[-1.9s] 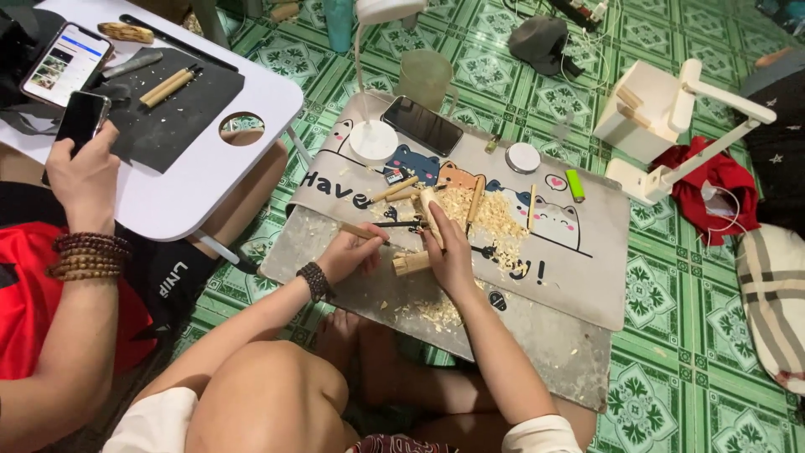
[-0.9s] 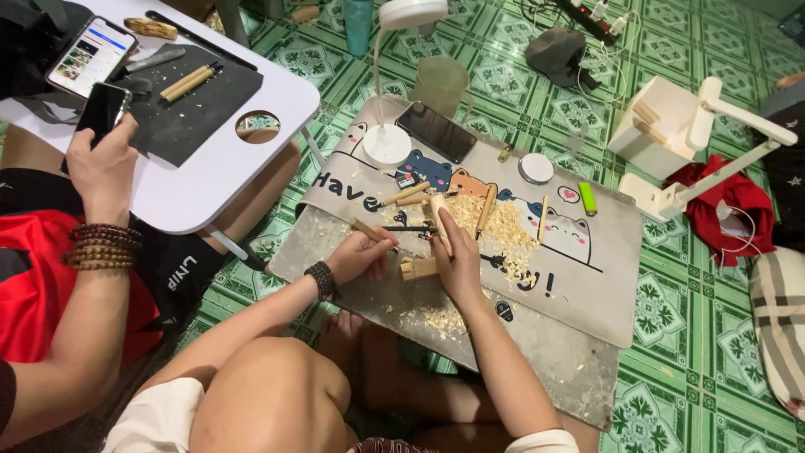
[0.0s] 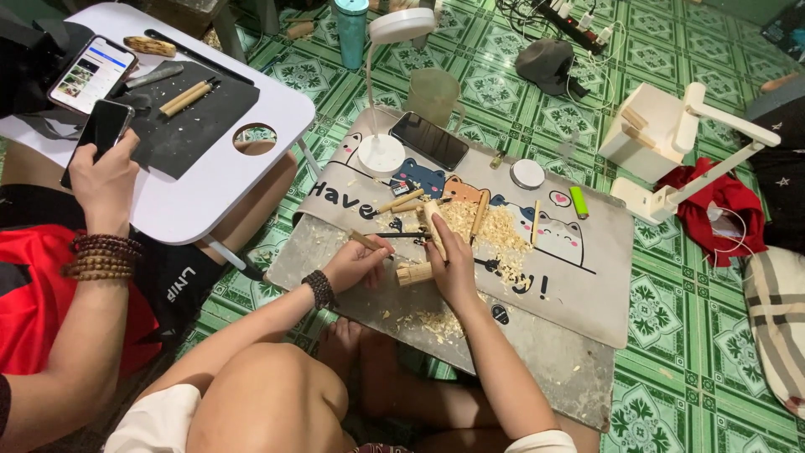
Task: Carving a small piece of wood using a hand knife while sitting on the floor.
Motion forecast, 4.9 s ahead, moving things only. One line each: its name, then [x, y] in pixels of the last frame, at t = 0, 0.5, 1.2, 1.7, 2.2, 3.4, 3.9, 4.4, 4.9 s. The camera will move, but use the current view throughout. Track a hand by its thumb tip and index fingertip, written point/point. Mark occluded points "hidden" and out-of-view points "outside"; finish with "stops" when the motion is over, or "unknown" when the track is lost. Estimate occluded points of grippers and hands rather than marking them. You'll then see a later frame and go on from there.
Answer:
thick pale wooden stick: [435, 232] [434, 230] [434, 232] [434, 229] [438, 228] [438, 222] [442, 221] [450, 248] [466, 247]
wooden-handled carving chisel: [369, 243] [369, 244] [370, 244] [368, 243] [375, 248] [416, 256] [423, 252] [427, 246] [438, 254]
left hand: [386, 250]/[393, 249] [386, 251]/[393, 250] [388, 252]/[395, 254] [388, 251]/[395, 252] [392, 253]/[397, 254] [425, 277]/[408, 272] [430, 278]/[415, 272] [435, 277]/[418, 271] [439, 275]/[421, 268]
right hand: [427, 244]/[432, 213] [427, 244]/[431, 212] [426, 244]/[430, 213] [426, 244]/[431, 212] [432, 242]/[435, 213] [433, 239]/[438, 212] [435, 239]/[443, 210] [466, 267]/[463, 234] [472, 259]/[459, 216]

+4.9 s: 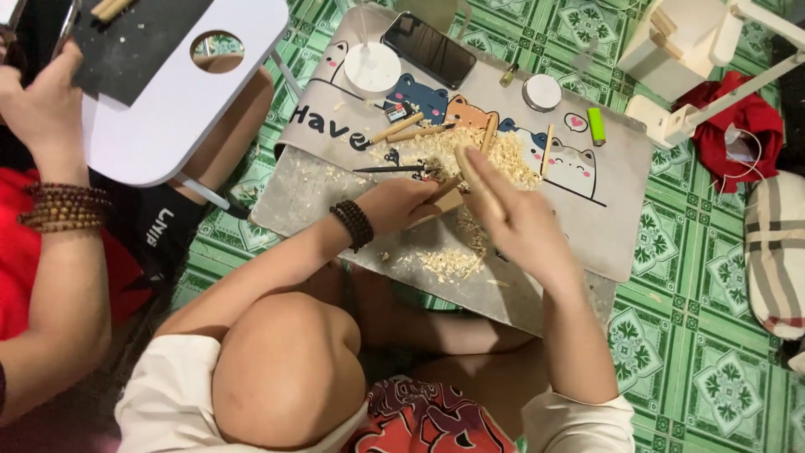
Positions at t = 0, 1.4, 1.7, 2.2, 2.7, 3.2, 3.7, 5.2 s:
thick pale wooden stick: [479, 184] [535, 165] [512, 165] [466, 159] [473, 158] [469, 161] stops
wooden-handled carving chisel: [443, 189] [401, 191] [422, 176] [431, 173] [415, 156] [429, 157] [432, 165] [428, 166]
left hand: [444, 212]/[424, 204] [407, 192]/[414, 196] [436, 198]/[424, 206] [428, 199]/[410, 192] [443, 175]/[446, 169] [446, 185]/[438, 180] [448, 191]/[434, 189] [444, 189]/[421, 191]
right hand: [485, 197]/[472, 146] [517, 164]/[551, 161] [496, 166]/[532, 161] [453, 170]/[482, 145] [458, 171]/[492, 149] [453, 171]/[487, 148] [445, 175]/[480, 150] [449, 171]/[484, 142]

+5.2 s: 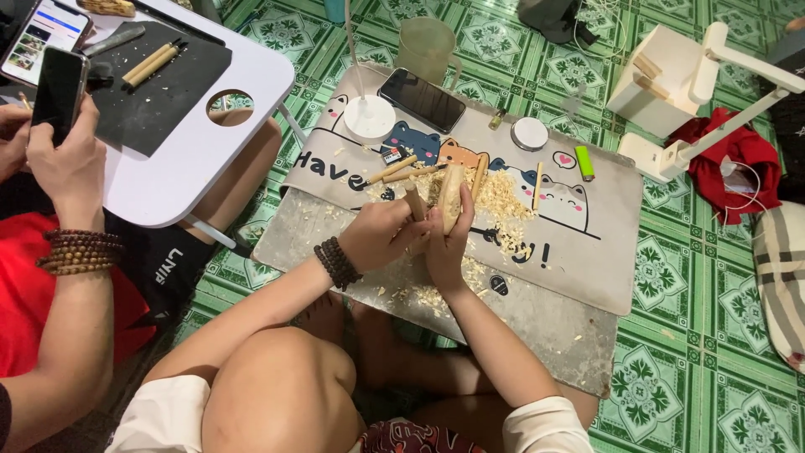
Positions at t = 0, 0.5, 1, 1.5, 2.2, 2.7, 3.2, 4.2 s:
thick pale wooden stick: [450, 196] [450, 198] [456, 197] [657, 158] [497, 205] [499, 251] [471, 229] [475, 214]
wooden-handled carving chisel: [415, 204] [421, 207] [438, 210] [456, 206] [461, 207] [456, 207] [451, 216] [444, 215]
left hand: [431, 224]/[410, 227] [432, 229]/[413, 230] [440, 236]/[419, 231] [453, 230]/[444, 223] [456, 240]/[450, 224] [452, 230]/[442, 232] [455, 239]/[443, 241] [451, 239]/[439, 229]
right hand: [437, 208]/[470, 180] [438, 210]/[469, 184] [441, 217]/[472, 189] [568, 186]/[600, 159] [491, 230]/[500, 176] [500, 272]/[497, 228] [466, 259]/[457, 188] [488, 231]/[491, 195]

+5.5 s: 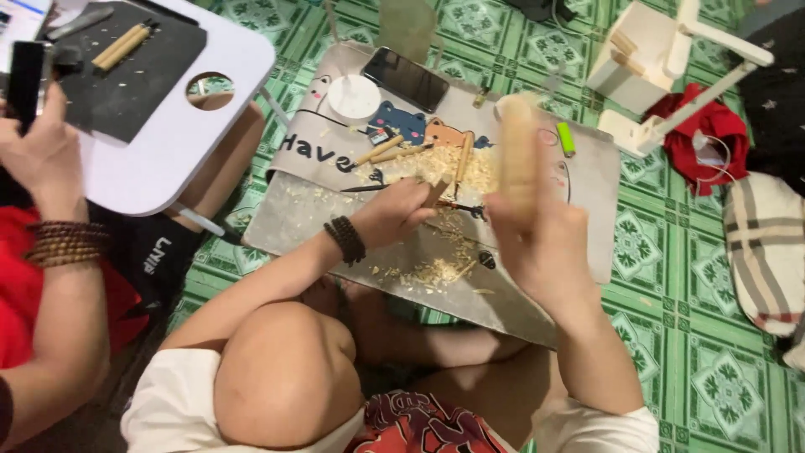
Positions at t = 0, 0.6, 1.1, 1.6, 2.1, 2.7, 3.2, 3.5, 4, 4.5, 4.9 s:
thick pale wooden stick: [518, 154] [454, 191] [459, 184] [455, 188] [449, 179] [474, 164] [421, 104] [465, 130] [495, 145] [557, 154] [467, 157]
small carved wood block: hidden hidden hidden hidden hidden hidden [420, 221] [418, 212] [416, 213] [408, 210] [394, 208]
wooden-handled carving chisel: [435, 191] [429, 199] [433, 197] [427, 193] [426, 192] [431, 182] [414, 195] [438, 206] [448, 214] [481, 209] [429, 223]
left hand: [439, 215]/[425, 211] [437, 219]/[425, 212] [440, 219]/[424, 215] [440, 213]/[425, 213] [440, 212]/[422, 210] [443, 203]/[432, 198] [434, 225]/[443, 203] [421, 229]/[426, 215] [418, 230]/[425, 205] [415, 226]/[416, 206] [392, 221]/[382, 195]
right hand: [461, 229]/[453, 162] [473, 226]/[486, 161] [469, 224]/[461, 197] [461, 227]/[456, 210] [458, 217]/[444, 194] [462, 198]/[485, 142] [411, 125]/[430, 71] [457, 151]/[481, 104] [499, 169]/[512, 127] [577, 159]/[536, 178] [451, 169]/[478, 140]

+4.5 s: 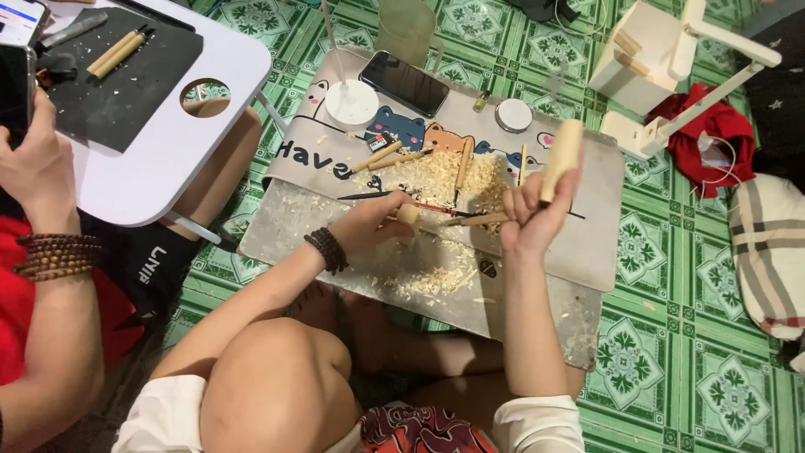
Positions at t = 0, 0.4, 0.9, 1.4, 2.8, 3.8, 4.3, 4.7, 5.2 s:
thick pale wooden stick: [561, 161] [468, 162] [405, 201] [421, 210] [419, 213] [417, 214] [415, 228] [419, 221] [435, 212]
small carved wood block: [407, 216] [394, 214] [376, 213] [397, 214] [397, 238] stops
wooden-handled carving chisel: [482, 219] [429, 231] [457, 217] [457, 217] [457, 217] [457, 217] [457, 217] [457, 217] hidden
left hand: [415, 233]/[416, 213] [392, 228]/[381, 201] [370, 219]/[363, 197] [403, 217]/[415, 195] [414, 213]/[407, 212] [404, 211]/[397, 216] [405, 209]/[402, 220] [388, 188]/[386, 190] [401, 215]/[384, 206]
right hand: [582, 166]/[539, 186] [452, 174]/[479, 144] [406, 219]/[406, 185] [405, 221]/[414, 191] [408, 220]/[425, 189] [402, 221]/[406, 195] [414, 219]/[404, 195] [419, 212]/[407, 192] [433, 199]/[429, 184]

